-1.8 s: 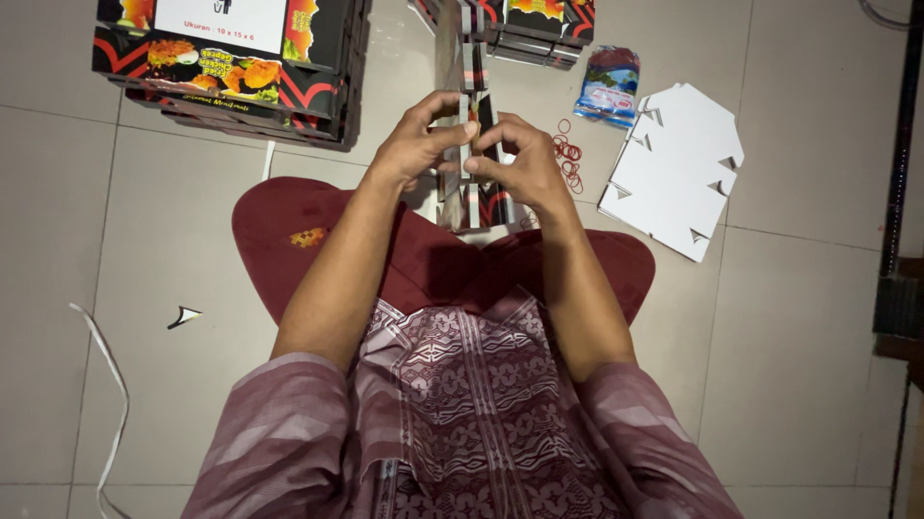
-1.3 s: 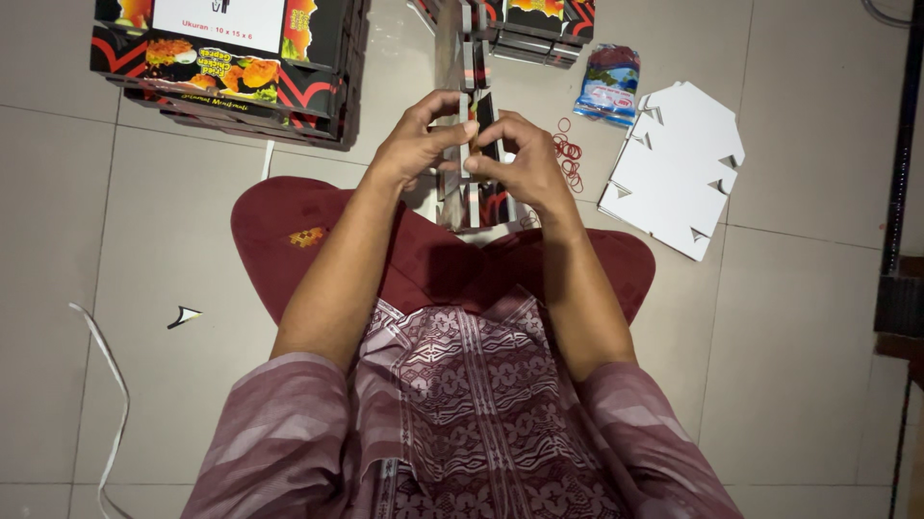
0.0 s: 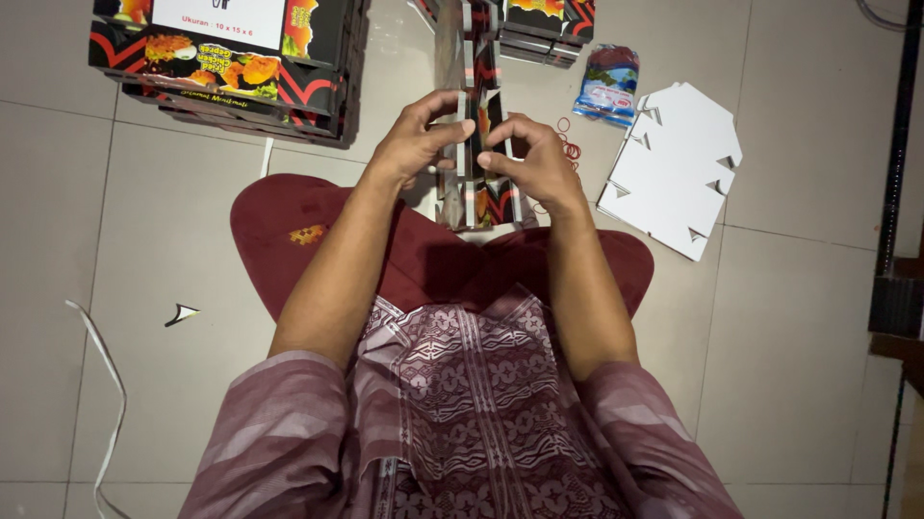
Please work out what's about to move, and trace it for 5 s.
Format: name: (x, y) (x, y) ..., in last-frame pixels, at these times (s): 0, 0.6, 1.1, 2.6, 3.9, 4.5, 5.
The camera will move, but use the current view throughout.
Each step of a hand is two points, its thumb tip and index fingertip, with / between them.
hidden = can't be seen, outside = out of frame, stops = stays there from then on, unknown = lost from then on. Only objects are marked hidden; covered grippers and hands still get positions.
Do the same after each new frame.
stack of printed flat food boxes: (471, 127) (470, 126) (468, 128) (468, 131) (482, 144) (458, 133) (457, 131)
left hand: (472, 126)/(469, 98) (468, 124)/(464, 98) (469, 123)/(466, 99) (471, 123)/(467, 99) (452, 123)/(451, 102) (458, 123)/(455, 100) (459, 123)/(457, 97)
right hand: (480, 161)/(488, 148) (483, 145)/(471, 131) (469, 160)/(472, 138) (465, 167)/(477, 151) (538, 142)/(546, 121) (461, 153)/(458, 134) (469, 149)/(463, 135)

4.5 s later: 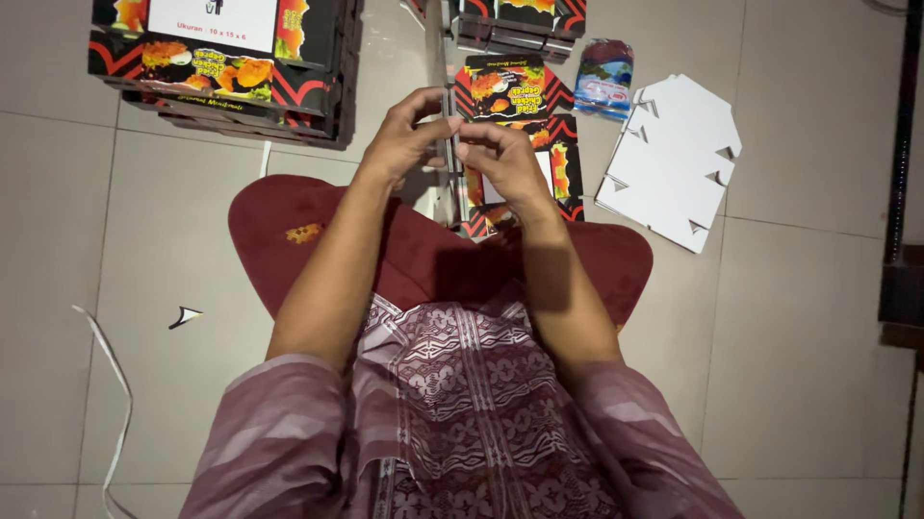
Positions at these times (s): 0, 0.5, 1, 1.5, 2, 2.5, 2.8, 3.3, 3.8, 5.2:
right hand: (460, 150)/(456, 131) (467, 146)/(461, 132) (471, 143)/(467, 127) (464, 153)/(467, 129) (463, 156)/(468, 131) (465, 155)/(470, 131) (466, 155)/(469, 131) (474, 145)/(468, 129) (478, 146)/(469, 131) (467, 154)/(472, 136)

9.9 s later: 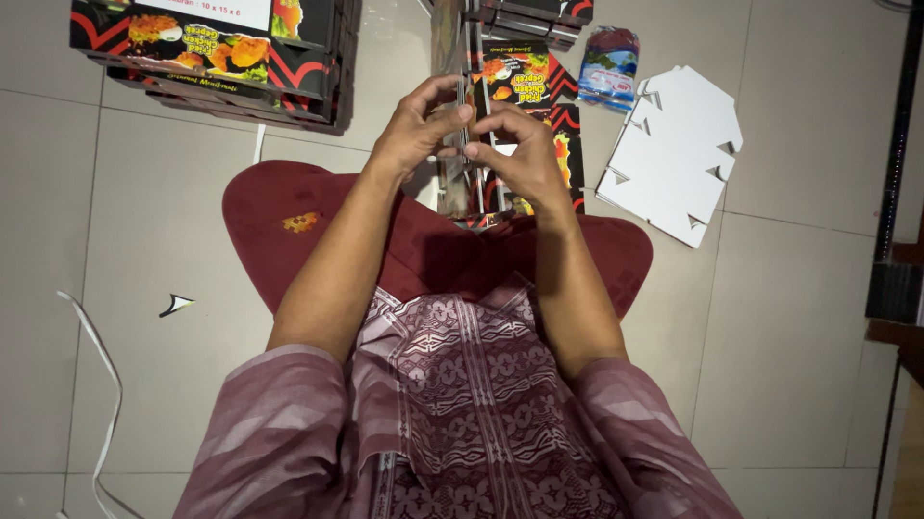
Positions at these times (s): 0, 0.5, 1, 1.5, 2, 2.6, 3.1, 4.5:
right hand: (465, 150)/(473, 131) (469, 148)/(475, 132) (477, 142)/(475, 130) (477, 140)/(475, 126) (471, 148)/(476, 129) (484, 140)/(476, 125) (478, 146)/(476, 129) (468, 151)/(475, 129)

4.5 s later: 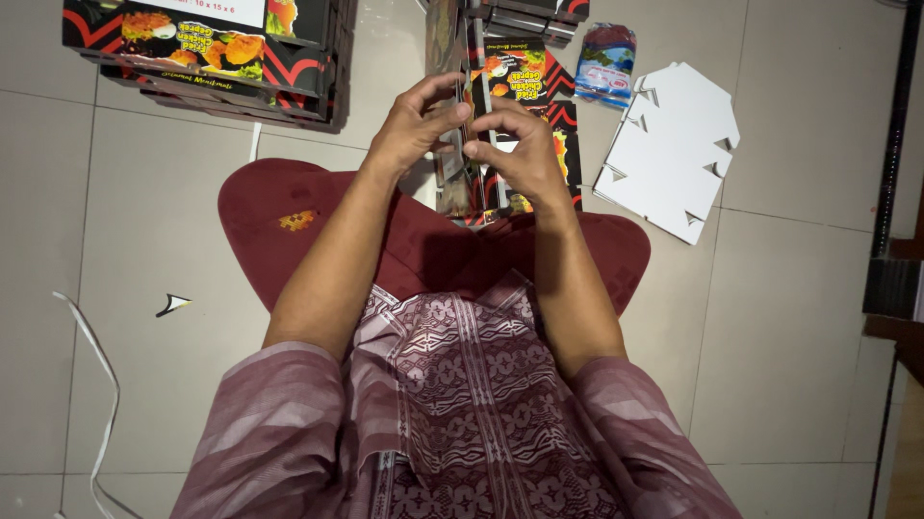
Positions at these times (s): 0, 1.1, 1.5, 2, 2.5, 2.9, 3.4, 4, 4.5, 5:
stack of printed flat food boxes: (465, 118) (464, 121) (482, 121) (525, 149) (518, 152) stops
flat box blank with white back: (667, 150) (667, 150) (667, 150) (667, 150) (667, 150) (637, 156) (630, 147) (619, 94) (601, 34) (497, 60)
flat box blank with white back: hidden hidden hidden hidden hidden hidden hidden (692, 171) (769, 134) (683, 76)
left hand: (465, 109)/(458, 75) (451, 91)/(458, 80) (455, 107)/(454, 97) (447, 142)/(449, 150) (586, 171)/(576, 157) (623, 187)/(599, 160) (626, 152)/(620, 149) (619, 107)/(617, 105) (607, 55)/(598, 65) (525, 93)/(517, 85)
right hand: (466, 150)/(473, 128) (468, 140)/(474, 120) (520, 126)/(515, 95) (586, 166)/(582, 149) (644, 192)/(670, 190) (680, 215)/(724, 228) (701, 214)/(702, 214) (689, 205)/(723, 212) (788, 175)/(799, 175) (697, 131)/(701, 120)

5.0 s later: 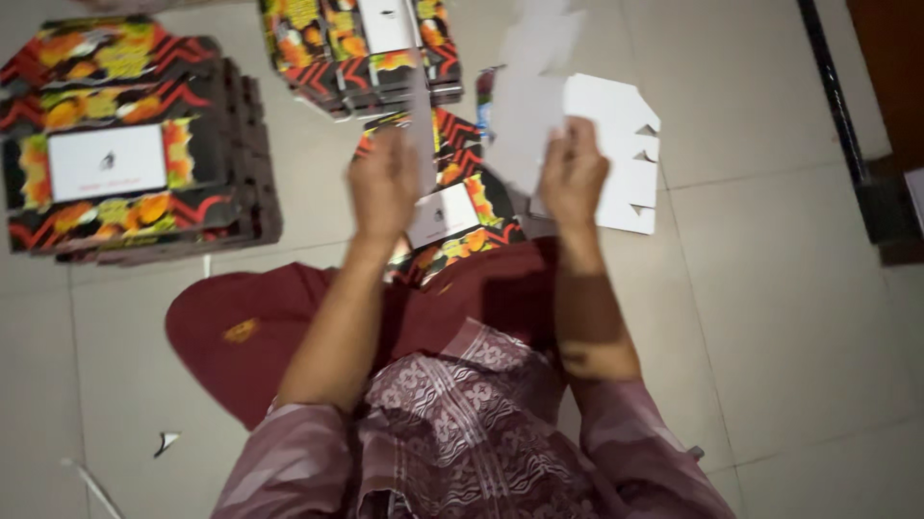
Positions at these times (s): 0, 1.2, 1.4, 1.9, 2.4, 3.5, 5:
stack of printed flat food boxes: (445, 199) (445, 199) (445, 199) (445, 199) (442, 198) (441, 191) (417, 154)
flat box blank with white back: (420, 127) (432, 166) (433, 163) (475, 166) (445, 196) hidden hidden
flat box blank with white back: (531, 94) (427, 168) (426, 165) (464, 165) (442, 194) hidden hidden
left hand: (410, 143)/(405, 139) (354, 200)/(374, 202) (391, 204)/(396, 196) (414, 181)/(364, 176) (402, 232)/(394, 241) (385, 205)/(363, 212) (361, 175)/(356, 161)
right hand: (559, 129)/(562, 120) (493, 186)/(490, 184) (469, 173)/(480, 174) (520, 152)/(515, 155) (499, 192)/(508, 182) (496, 187)/(502, 188) (492, 155)/(492, 138)

